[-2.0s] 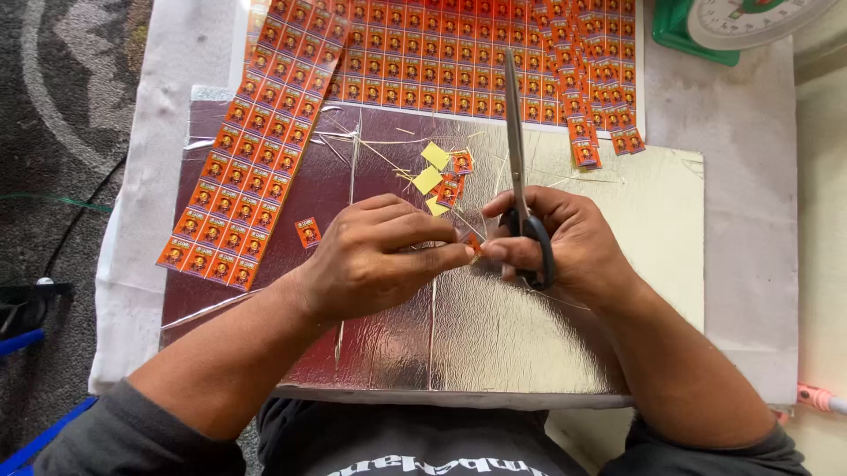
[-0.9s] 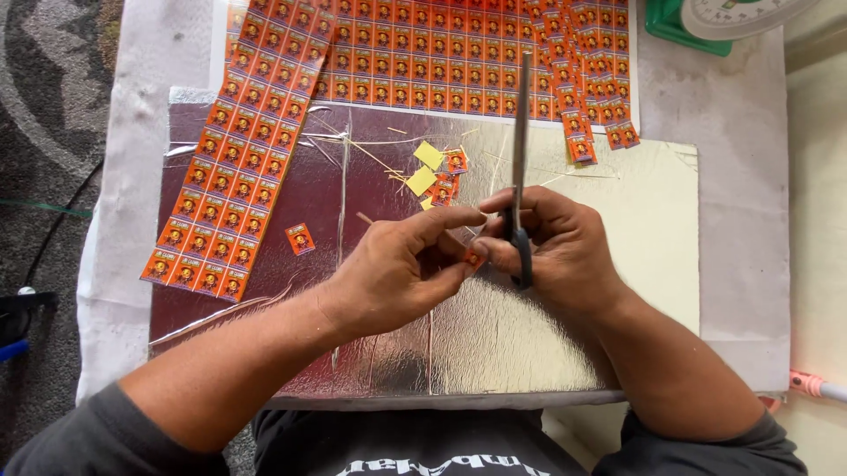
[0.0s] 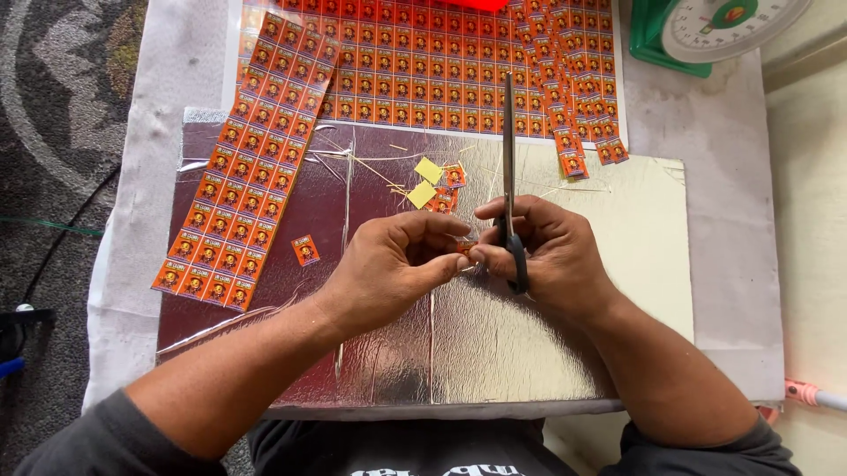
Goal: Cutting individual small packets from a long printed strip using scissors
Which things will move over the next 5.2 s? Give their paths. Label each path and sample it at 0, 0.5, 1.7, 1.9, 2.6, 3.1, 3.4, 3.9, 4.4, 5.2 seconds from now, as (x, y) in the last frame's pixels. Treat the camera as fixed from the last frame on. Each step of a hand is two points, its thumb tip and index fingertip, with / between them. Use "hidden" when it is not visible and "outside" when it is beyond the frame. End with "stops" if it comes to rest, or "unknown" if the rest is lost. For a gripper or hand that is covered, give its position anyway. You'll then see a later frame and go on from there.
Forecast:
black-handled scissors: (510, 209) (486, 238) (468, 254) stops
small orange printed packet: (467, 249) (426, 202) (412, 194) (414, 194) stops
left hand: (464, 264)/(469, 234) (424, 205)/(428, 195) (409, 191)/(415, 189) (411, 192)/(416, 190) stops
right hand: (469, 254)/(479, 213) (473, 280)/(473, 247) (457, 299)/(451, 268) (455, 295)/(450, 266) (455, 299)/(450, 269) stops

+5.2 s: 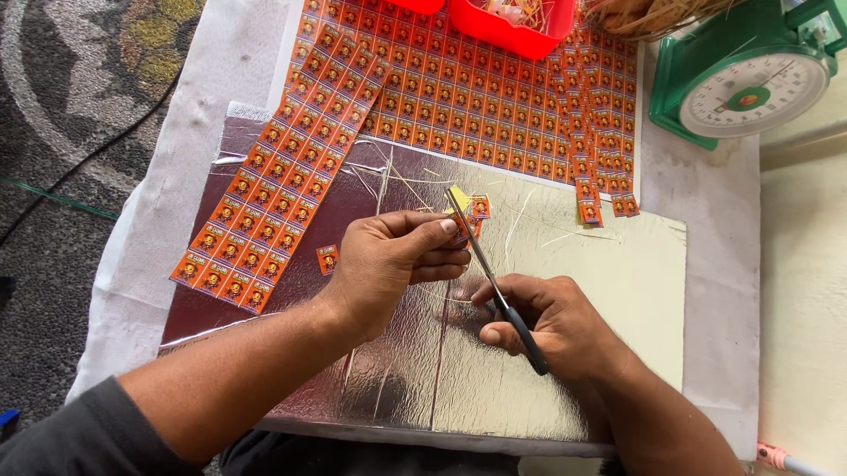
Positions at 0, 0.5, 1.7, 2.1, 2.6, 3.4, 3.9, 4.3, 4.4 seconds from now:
black-handled scissors: (495, 286) (494, 284) (509, 267) (508, 267) (508, 269) (514, 263) (517, 262) stops
small orange printed packet: (458, 227) (459, 228) (467, 227) (386, 263) (326, 259) stops
small orange printed packet: hidden hidden hidden (469, 246) (469, 246) (470, 240) (484, 254) (481, 285) (480, 285)
left hand: (456, 224)/(458, 222) (456, 227)/(459, 224) (463, 228)/(466, 217) (388, 284)/(397, 261) (327, 254)/(330, 233) (467, 250)/(474, 231) (477, 260)/(487, 256) (475, 279)/(486, 265) (477, 277)/(489, 261)
right hand: (479, 332)/(477, 302) (479, 332)/(478, 301) (493, 312)/(493, 285) (497, 308)/(485, 287) (495, 311)/(482, 290) (497, 302)/(493, 285) (500, 300)/(495, 281) (490, 300)/(499, 263) (487, 302)/(497, 264)

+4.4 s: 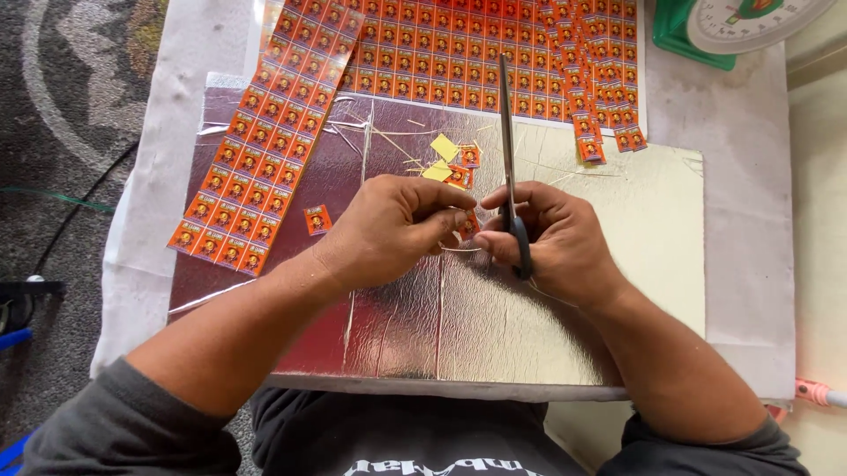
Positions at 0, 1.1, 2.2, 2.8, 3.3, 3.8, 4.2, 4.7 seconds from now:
black-handled scissors: (510, 194) (488, 220) (484, 230) stops
small orange printed packet: (467, 225) (439, 167) (425, 169) stops
left hand: (463, 216)/(477, 201) (438, 179)/(432, 139) (427, 174)/(407, 128) (427, 174)/(408, 130) (430, 176)/(413, 132) stops
right hand: (478, 242)/(486, 204) (472, 260)/(470, 228) (472, 278)/(470, 250) stops

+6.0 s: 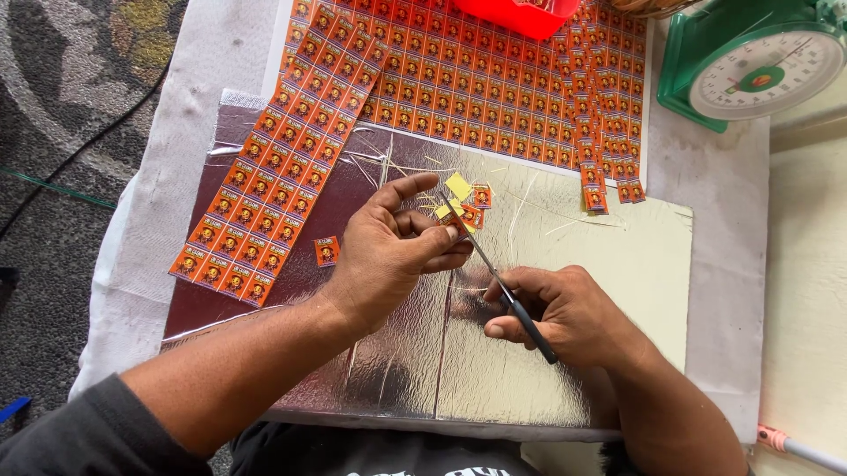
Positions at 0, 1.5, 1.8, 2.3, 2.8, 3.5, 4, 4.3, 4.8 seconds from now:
black-handled scissors: (499, 280) (548, 240) (510, 265) (499, 278) stops
small orange printed packet: (454, 225) (498, 267) (480, 238) (466, 219) (456, 224) stops
left hand: (455, 228)/(437, 182) (487, 277)/(501, 272) (471, 246)/(479, 230) (460, 223)/(463, 201) (456, 232)/(435, 160) (458, 238)/(449, 178) (458, 234)/(439, 168) stops
right hand: (489, 328)/(488, 298) (493, 280)/(510, 246) (492, 312)/(492, 277) (485, 327)/(481, 298) (485, 333)/(480, 304) stops

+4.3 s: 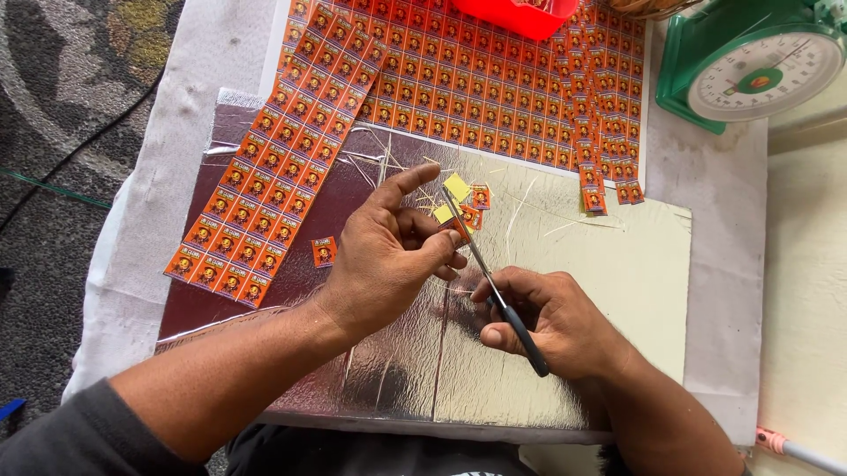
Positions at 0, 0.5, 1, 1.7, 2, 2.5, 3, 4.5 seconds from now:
black-handled scissors: (492, 283) (492, 283) (493, 284) (492, 283) (491, 283) (490, 281) (489, 279) (516, 257)
left hand: (457, 237)/(440, 171) (457, 237)/(439, 171) (459, 238)/(441, 172) (459, 237)/(443, 174) (459, 237)/(443, 173) (461, 235)/(440, 173) (462, 236)/(440, 172) (465, 234)/(465, 218)
right hand: (483, 338)/(477, 305) (484, 337)/(478, 304) (484, 338)/(478, 309) (482, 337)/(479, 308) (484, 338)/(479, 306) (483, 337)/(479, 306) (480, 335)/(483, 313) (498, 302)/(497, 277)

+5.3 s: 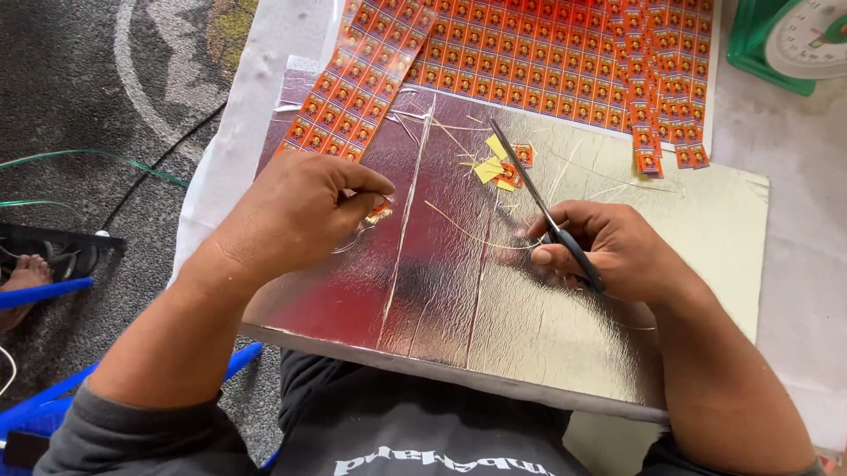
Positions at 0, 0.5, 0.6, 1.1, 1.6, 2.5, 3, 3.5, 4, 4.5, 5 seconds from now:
black-handled scissors: (548, 217) (559, 207) (558, 208) (559, 207) (599, 176) (589, 177) (582, 174) (581, 171) (581, 174) (573, 178) (548, 220)
small orange printed packet: (379, 213) hidden hidden hidden (381, 187) stops
small orange packet with yellow back: (488, 169) (488, 169) (488, 169) (498, 164) (521, 177) (538, 203) (531, 195) (526, 184) (527, 196) (525, 181) (507, 156)
left hand: (382, 200)/(392, 194) (482, 177)/(490, 172) (490, 177)/(499, 164) (489, 174)/(510, 152) (520, 186)/(535, 157) (517, 195)/(539, 174) (521, 192)/(532, 181) (519, 179)/(527, 170) (526, 192)/(541, 164) (515, 177)/(529, 163) (505, 147)/(496, 114)
right hand: (533, 259)/(525, 240) (539, 243)/(538, 226) (537, 244)/(537, 231) (540, 246)/(540, 232) (553, 207)/(572, 175) (538, 208)/(559, 177) (527, 210)/(548, 180) (536, 202)/(555, 174) (529, 209)/(550, 178) (539, 221)/(552, 192) (529, 262)/(526, 235)

